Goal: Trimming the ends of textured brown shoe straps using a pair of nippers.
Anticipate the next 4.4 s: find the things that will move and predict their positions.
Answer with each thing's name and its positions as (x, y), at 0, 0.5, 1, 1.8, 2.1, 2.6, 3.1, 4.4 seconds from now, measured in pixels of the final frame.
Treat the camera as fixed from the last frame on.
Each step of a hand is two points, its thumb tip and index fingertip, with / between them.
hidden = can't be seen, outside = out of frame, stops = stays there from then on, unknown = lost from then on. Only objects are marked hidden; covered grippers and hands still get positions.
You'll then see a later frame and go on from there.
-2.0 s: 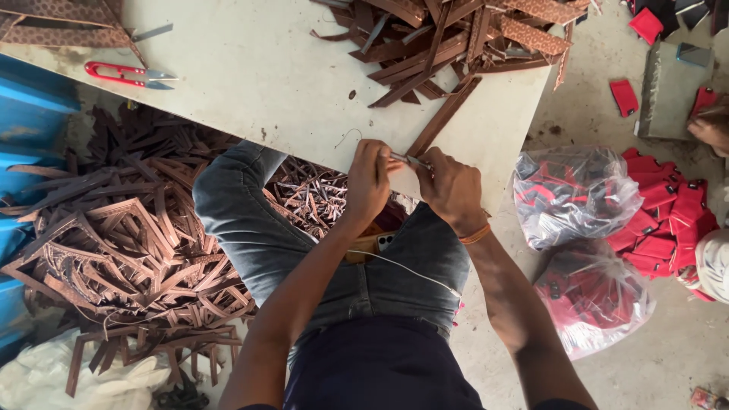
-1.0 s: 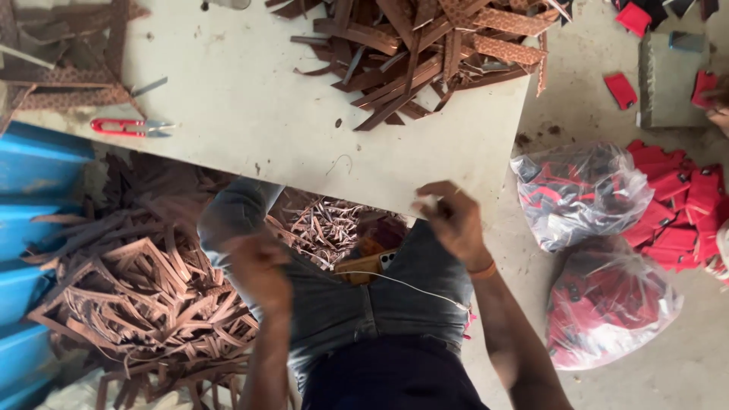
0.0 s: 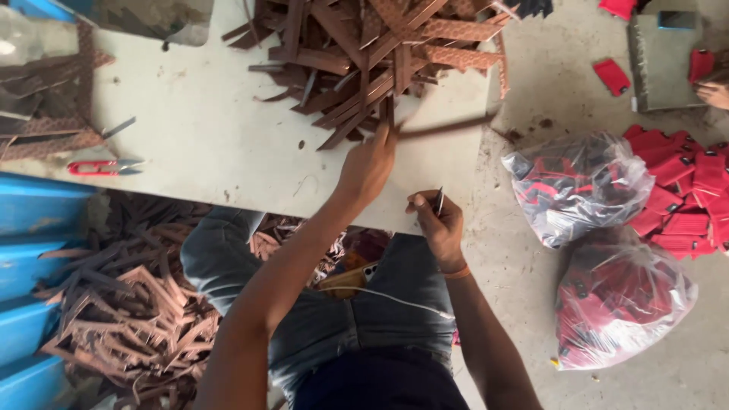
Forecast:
red-handled metal nippers: (439, 203) (399, 192) (392, 185) (393, 197) (382, 192) (377, 232) (374, 232) (423, 235)
brown V-shaped shoe strap: (401, 131) (354, 177) (349, 167) (345, 174) (340, 177) (339, 189) stops
left hand: (380, 157)/(384, 139) (345, 203)/(347, 188) (362, 189)/(359, 174) (356, 197)/(358, 183) (323, 183)/(333, 179) (331, 226)/(344, 220) (337, 229)/(350, 229) (310, 226)/(327, 230)
right hand: (417, 196)/(410, 200) (398, 200)/(407, 191) (396, 192)/(398, 176) (371, 201)/(367, 202) (371, 190)/(380, 180) (368, 235)/(368, 217) (370, 240)/(371, 222) (407, 233)/(407, 237)

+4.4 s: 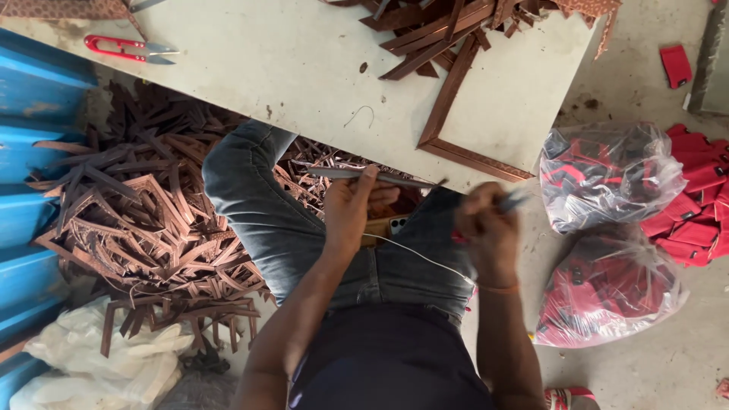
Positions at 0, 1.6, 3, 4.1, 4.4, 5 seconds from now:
red-handled metal nippers: (501, 207) (465, 179) (492, 200) (424, 91) (379, 64) (519, 167)
pile of brown shoe straps: (473, 23) (473, 23) outside outside outside outside
left hand: (372, 171)/(386, 179) (291, 193)/(296, 189) outside outside outside (461, 50)/(470, 39)
right hand: (482, 201)/(482, 205) (448, 183)/(453, 168) (472, 185)/(470, 183) (415, 81)/(449, 36) (379, 72)/(402, 20) (498, 154)/(485, 142)

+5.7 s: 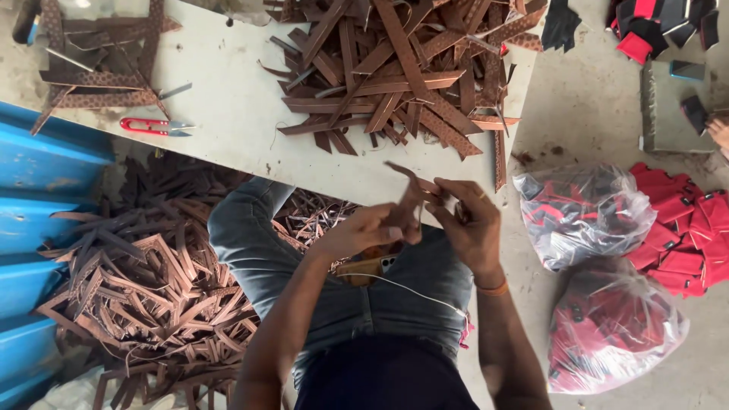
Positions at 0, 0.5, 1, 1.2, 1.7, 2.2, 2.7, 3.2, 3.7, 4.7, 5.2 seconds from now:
red-handled metal nippers: (459, 211) (473, 230) (443, 204) (440, 201) (442, 179) (454, 182) (462, 187) (433, 190) (427, 190) stops
brown V-shaped shoe strap: (410, 199) (415, 186) (415, 176) (423, 168) (422, 167) (426, 170) (426, 165) (425, 167) stops
left hand: (400, 230)/(413, 226) (402, 190)/(405, 181) (381, 173)/(373, 157) (410, 190)/(415, 175) (416, 187)/(413, 172) (421, 188)/(419, 170) (416, 178)/(416, 173) (411, 180)/(411, 183) (415, 181)/(411, 181) (408, 176)/(400, 184) (403, 176)/(397, 186)
right hand: (436, 207)/(442, 180) (448, 214)/(457, 195) (443, 204)/(438, 188) (439, 201)/(438, 186) (423, 172)/(430, 177) (437, 175)/(432, 178) (439, 183)/(439, 179) (426, 186)/(430, 175) (420, 185)/(424, 181) stops

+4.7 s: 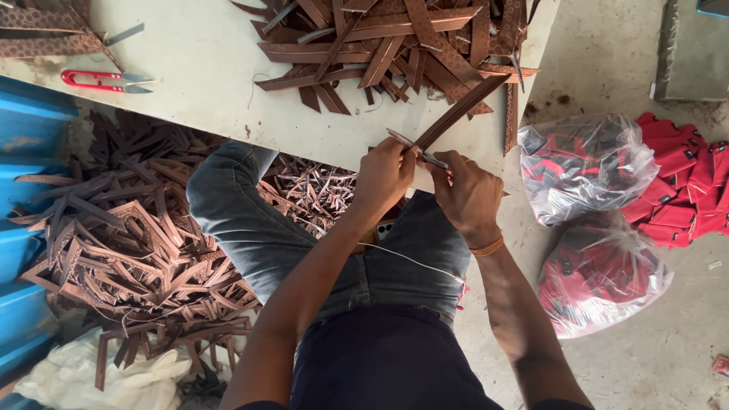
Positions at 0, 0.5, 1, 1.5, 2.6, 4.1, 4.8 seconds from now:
red-handled metal nippers: (437, 164) (437, 169) (437, 164) (434, 167) (430, 167) (425, 163) (420, 159)
left hand: (415, 149)/(406, 157) (409, 147)/(400, 158) (412, 160)/(413, 154) (407, 152)/(407, 153) (399, 149)/(402, 153) (390, 147)/(390, 151) (396, 154)/(389, 151)
right hand: (431, 163)/(439, 157) (430, 162)/(435, 159) (429, 159)/(438, 155) (428, 162)/(436, 159) (427, 164)/(434, 158) (422, 162)/(434, 159) (416, 160)/(431, 156)

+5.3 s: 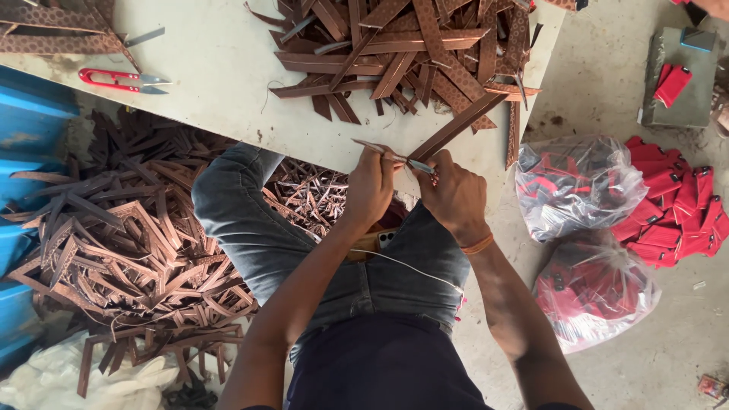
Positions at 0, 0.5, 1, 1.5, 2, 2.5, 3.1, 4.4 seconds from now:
red-handled metal nippers: (423, 169) (430, 175) (415, 202) (456, 182) (465, 177) (524, 170) (483, 186) (441, 177)
brown V-shaped shoe strap: (426, 150) (421, 145) (403, 186) (106, 231) hidden hidden hidden hidden
left hand: (391, 156)/(389, 157) (340, 170)/(354, 167) (368, 194)/(375, 196) (218, 224)/(235, 216) outside (429, 160)/(435, 145) (420, 162)/(415, 148) (420, 168)/(418, 162)
right hand: (416, 170)/(433, 164) (418, 173)/(434, 168) (404, 203)/(418, 186) (435, 180)/(439, 177) (443, 174)/(446, 173) (508, 160)/(494, 163) (465, 188)/(480, 179) (428, 169)/(434, 169)

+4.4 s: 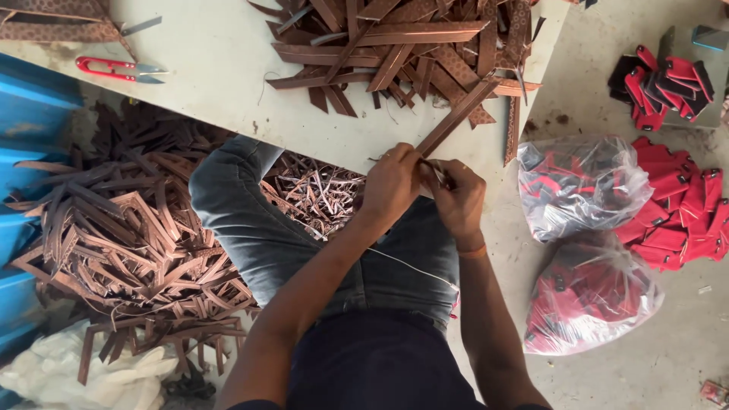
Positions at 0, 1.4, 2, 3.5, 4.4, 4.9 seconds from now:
left hand: (420, 167)/(419, 160) (416, 154)/(409, 154) (423, 164)/(420, 160) (414, 149)/(408, 156) (415, 151)/(408, 158) (402, 164)/(403, 159)

